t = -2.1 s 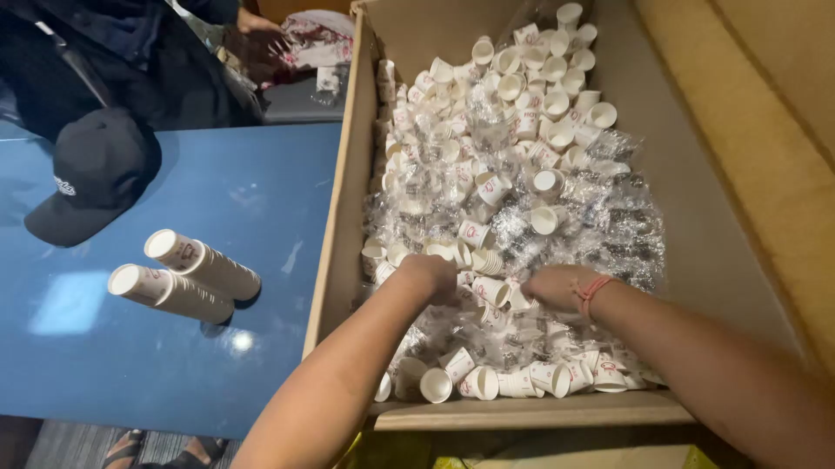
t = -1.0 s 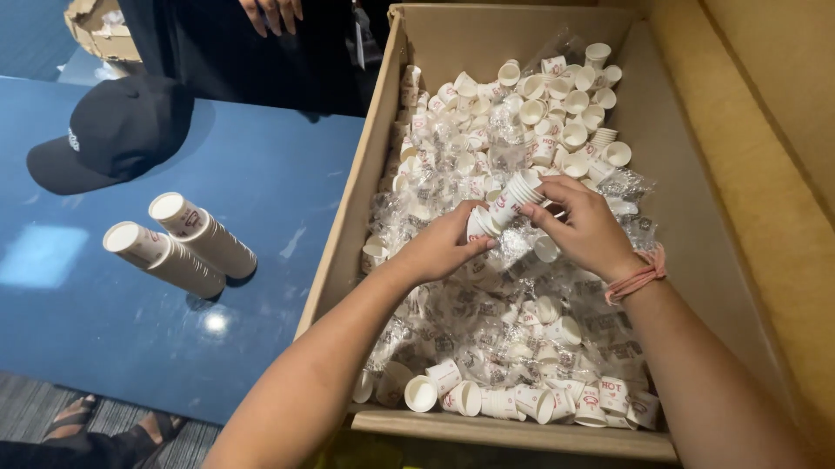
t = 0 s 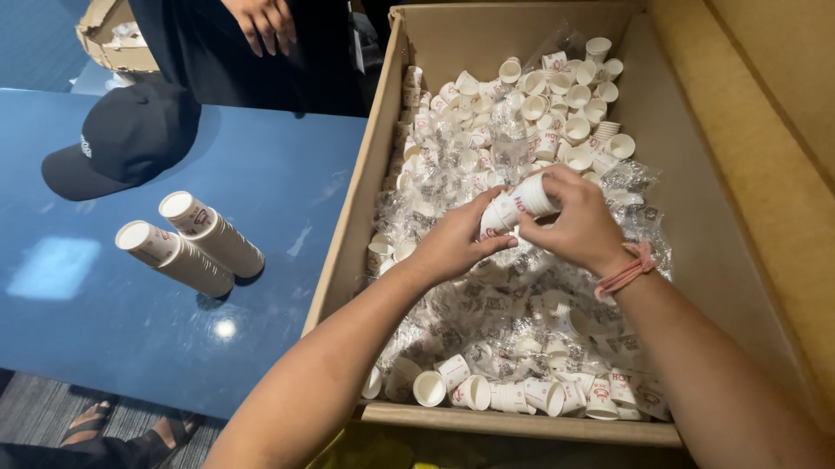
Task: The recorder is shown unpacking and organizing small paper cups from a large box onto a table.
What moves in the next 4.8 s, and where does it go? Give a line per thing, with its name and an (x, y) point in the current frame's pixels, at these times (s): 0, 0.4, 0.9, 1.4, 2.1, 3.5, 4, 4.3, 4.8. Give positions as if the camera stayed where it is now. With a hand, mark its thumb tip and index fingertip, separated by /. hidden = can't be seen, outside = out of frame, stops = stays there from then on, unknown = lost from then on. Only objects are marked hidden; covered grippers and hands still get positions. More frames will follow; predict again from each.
left hand: (512, 244)/(503, 186) (512, 240)/(502, 200) (515, 233)/(495, 200) (511, 216)/(501, 196) (502, 222)/(498, 193) (510, 222)/(506, 189) (512, 220)/(513, 204) (511, 222)/(508, 197) (505, 210)/(511, 197)
right hand: (521, 217)/(526, 197) (534, 207)/(538, 181) (526, 203)/(521, 202) (514, 218)/(510, 209) (518, 212)/(519, 201) (532, 210)/(526, 200) (520, 227)/(510, 216) (537, 207)/(528, 199) (560, 204)/(540, 180)

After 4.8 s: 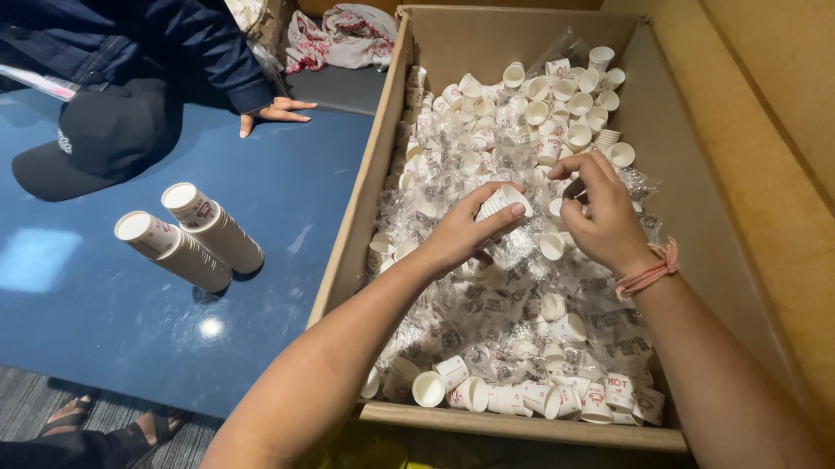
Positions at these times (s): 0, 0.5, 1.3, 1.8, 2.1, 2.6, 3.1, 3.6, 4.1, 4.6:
stack of white paper cups: (504, 207) (500, 216) (508, 228) (508, 225) (512, 223) (500, 219) (502, 210) (515, 243) (499, 237) (496, 223)
white paper cup with red print: (552, 245) (549, 241) (533, 211) (538, 201) (540, 195) (545, 184) hidden hidden hidden hidden
left hand: (518, 208)/(522, 196) (524, 221)/(517, 200) (525, 246)/(507, 215) (528, 244)/(506, 215) (529, 242)/(511, 211) (529, 229)/(514, 208) (529, 224)/(512, 194) (523, 262)/(518, 223) (510, 260)/(502, 219) (520, 246)/(496, 202)
right hand: (570, 204)/(552, 179) (572, 267)/(553, 260) (552, 217)/(547, 194) (532, 237)/(529, 221) (530, 237)/(538, 222) (567, 192)/(572, 184) (545, 209)/(540, 188) (508, 284)/(493, 263) (525, 209)/(544, 180) (534, 226)/(508, 197)

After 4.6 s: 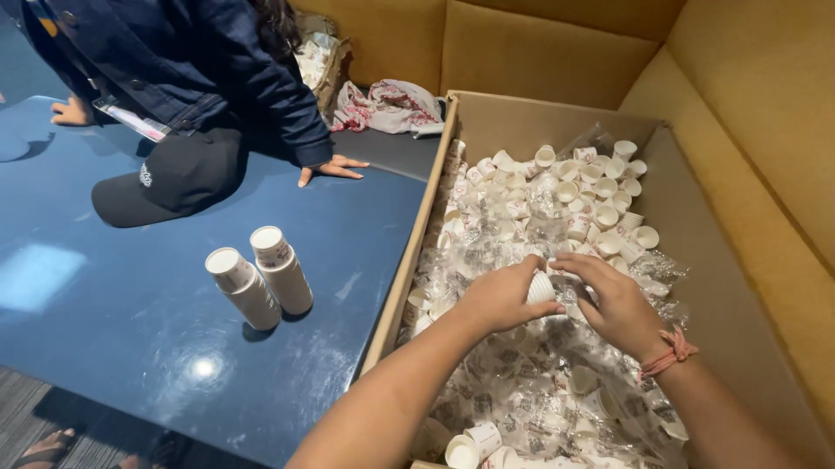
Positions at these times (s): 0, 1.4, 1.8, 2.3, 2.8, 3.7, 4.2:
stack of white paper cups: (539, 288) (542, 286) (546, 284) (539, 280) (540, 288) (527, 321) (488, 361)
white paper cup with red print: hidden hidden hidden hidden hidden (624, 373) (563, 386)
left hand: (563, 312)/(539, 269) (569, 305)/(548, 265) (570, 306)/(558, 258) (564, 296)/(545, 257) (557, 309)/(544, 267) (547, 345)/(524, 300) (516, 387)/(484, 336)
right hand: (577, 295)/(555, 265) (609, 264)/(617, 241) (576, 293)/(565, 265) (573, 360)/(555, 343) (585, 413)/(570, 401) (608, 388)/(620, 341) (559, 404)/(556, 369)

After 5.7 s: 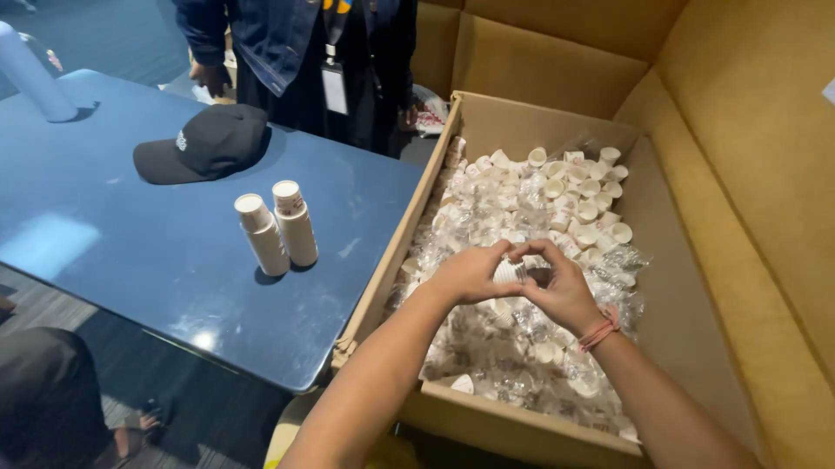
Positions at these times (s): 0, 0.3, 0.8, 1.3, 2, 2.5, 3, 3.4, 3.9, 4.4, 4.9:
stack of white paper cups: (508, 271) (502, 269) (506, 267) (507, 267) (509, 269) (520, 275) (518, 261) (524, 256) stops
short stack of paper cups: hidden hidden hidden hidden (572, 276) (562, 252) (560, 246) (553, 248) (576, 238) (564, 243) (561, 245)
left hand: (522, 295)/(509, 257) (511, 289)/(508, 252) (523, 286)/(514, 251) (523, 285)/(518, 253) (524, 288)/(522, 259) (533, 292)/(536, 259) (533, 281)/(528, 252) (538, 273)/(537, 235) (540, 273)/(541, 227) (542, 276)/(540, 233) (541, 278)/(545, 225)
right hand: (527, 279)/(517, 254) (515, 285)/(509, 248) (563, 270)/(561, 234) (555, 278)/(551, 257) (587, 290)/(578, 275) (578, 266)/(573, 257) (569, 261)/(572, 254) (556, 266)/(570, 259) (586, 243)/(584, 241) (581, 254)/(573, 241) (572, 261)/(578, 244)

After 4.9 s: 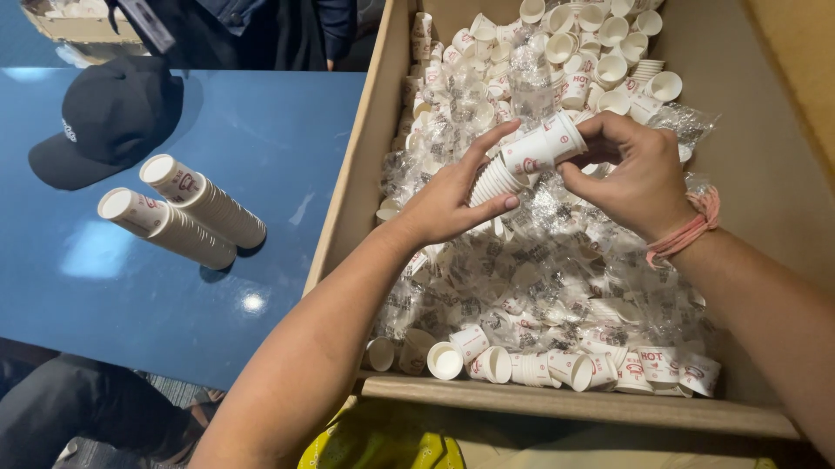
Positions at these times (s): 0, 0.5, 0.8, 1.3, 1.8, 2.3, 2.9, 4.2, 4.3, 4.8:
stack of white paper cups: (494, 184) (515, 191) (500, 176) (502, 180) (509, 183) (510, 177) (498, 171) (484, 163) stops
short stack of paper cups: (544, 145) (554, 157) (588, 117) (552, 146) (554, 156) hidden hidden hidden hidden hidden
left hand: (521, 205)/(513, 121) (530, 223)/(535, 136) (521, 199)/(517, 134) (523, 206)/(512, 116) (520, 214)/(529, 142) (525, 207)/(517, 118) (510, 198)/(503, 131) (500, 185)/(488, 125) (495, 184)/(482, 126) (487, 195)/(487, 136)
right hand: (564, 166)/(569, 138) (559, 177)/(563, 165) (611, 122)/(593, 119) (582, 153)/(572, 141) (552, 179)/(566, 157) (560, 165)/(551, 159) (552, 200)/(528, 182) (534, 162)/(519, 150) (509, 216)/(504, 198) (551, 180)/(546, 165)

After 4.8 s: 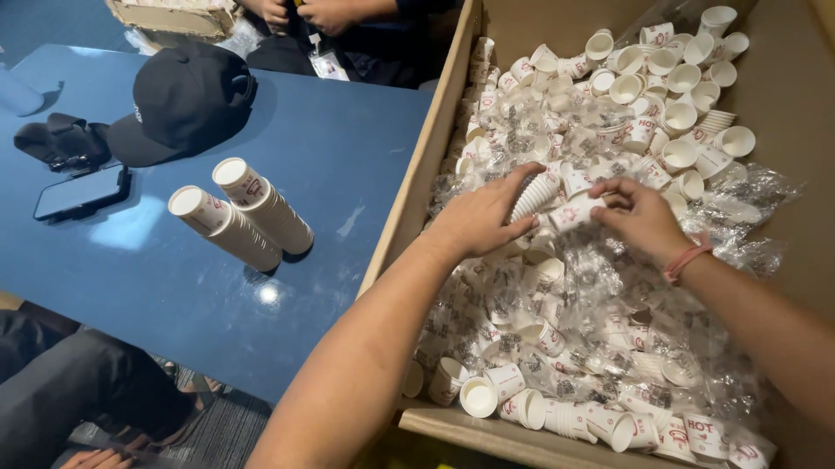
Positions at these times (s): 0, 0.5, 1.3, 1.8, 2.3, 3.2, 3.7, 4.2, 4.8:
stack of white paper cups: (534, 195) (531, 203) (530, 201) (538, 210) (583, 229) (574, 220) (566, 225) (578, 221) (565, 224)
short stack of paper cups: (575, 212) (580, 183) (579, 176) (591, 178) (640, 193) (628, 187) (633, 188) (636, 190) (634, 180)
left hand: (533, 224)/(539, 166) (535, 236)/(545, 168) (532, 231)/(547, 165) (538, 243)/(558, 169) (574, 272)/(605, 185) (566, 263)/(584, 169) (563, 264)/(577, 183) (561, 263)/(581, 169) (560, 260)/(583, 173)
right hand: (594, 215)/(590, 198) (598, 195)/(603, 155) (594, 186)/(591, 170) (608, 190)/(613, 168) (634, 216)/(651, 193) (634, 211)/(639, 178) (648, 197)/(653, 170) (625, 213)/(635, 182) (655, 197)/(651, 167)

